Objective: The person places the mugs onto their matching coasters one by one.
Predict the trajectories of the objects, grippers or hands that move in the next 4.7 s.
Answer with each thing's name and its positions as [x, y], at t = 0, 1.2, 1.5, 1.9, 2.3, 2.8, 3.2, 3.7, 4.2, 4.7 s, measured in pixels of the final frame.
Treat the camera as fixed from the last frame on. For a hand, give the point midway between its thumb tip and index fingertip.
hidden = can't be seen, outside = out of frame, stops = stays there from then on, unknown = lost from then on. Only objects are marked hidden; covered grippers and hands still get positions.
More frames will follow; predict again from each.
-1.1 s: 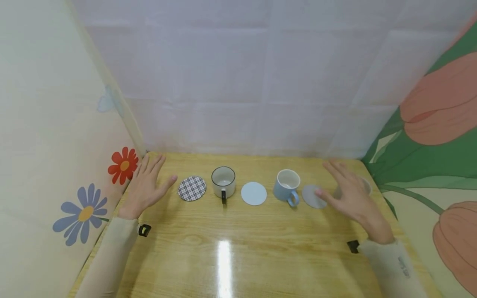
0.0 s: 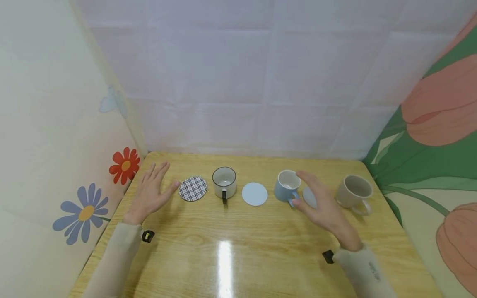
right hand: [300, 188] [287, 194] [282, 194] [275, 196] [269, 198] [262, 201] [257, 202] [251, 201] [245, 199] [240, 200]

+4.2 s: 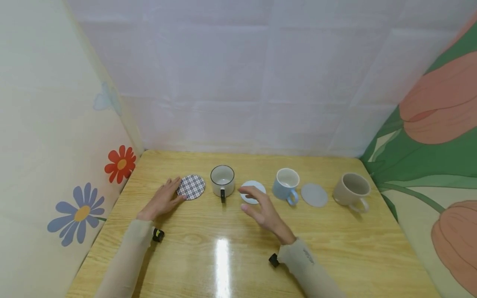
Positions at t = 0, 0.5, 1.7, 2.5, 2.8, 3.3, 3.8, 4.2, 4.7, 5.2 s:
right hand: [244, 198] [239, 199] [228, 201] [223, 201] [222, 200] [222, 198] stops

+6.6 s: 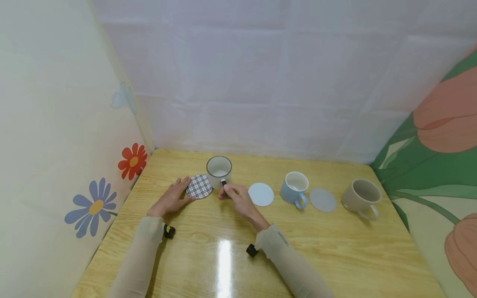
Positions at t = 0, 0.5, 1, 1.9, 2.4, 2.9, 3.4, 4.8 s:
white mug with black rim and handle: [219, 171] [215, 170] [211, 169] [206, 169] [205, 169] [201, 170] [199, 172] [197, 177]
right hand: [224, 192] [221, 189] [218, 189] [214, 188] [212, 187] [208, 188] [206, 190] [203, 194]

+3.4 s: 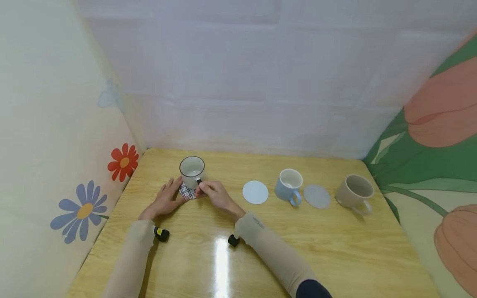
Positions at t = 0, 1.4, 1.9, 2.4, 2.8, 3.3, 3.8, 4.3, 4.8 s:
left hand: [188, 188] [190, 187] [189, 188] [189, 188] [188, 188] [188, 188] [181, 186] [179, 182] [185, 177]
right hand: [200, 190] [197, 194] [196, 195] [196, 195] [197, 195] [197, 196] [203, 195] [211, 192] [224, 189]

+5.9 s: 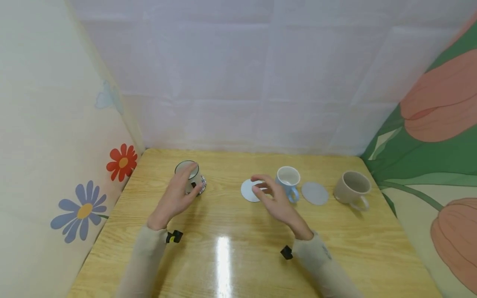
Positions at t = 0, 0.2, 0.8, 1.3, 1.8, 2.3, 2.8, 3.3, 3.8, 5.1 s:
left hand: [203, 175] [207, 175] [218, 174] [223, 175] [231, 173] [235, 177] [236, 179] [240, 182] [245, 184] [251, 189]
right hand: [256, 184] [261, 185] [277, 184] [287, 184] [294, 185] [300, 186] [300, 188] [300, 190] [299, 193] [297, 196]

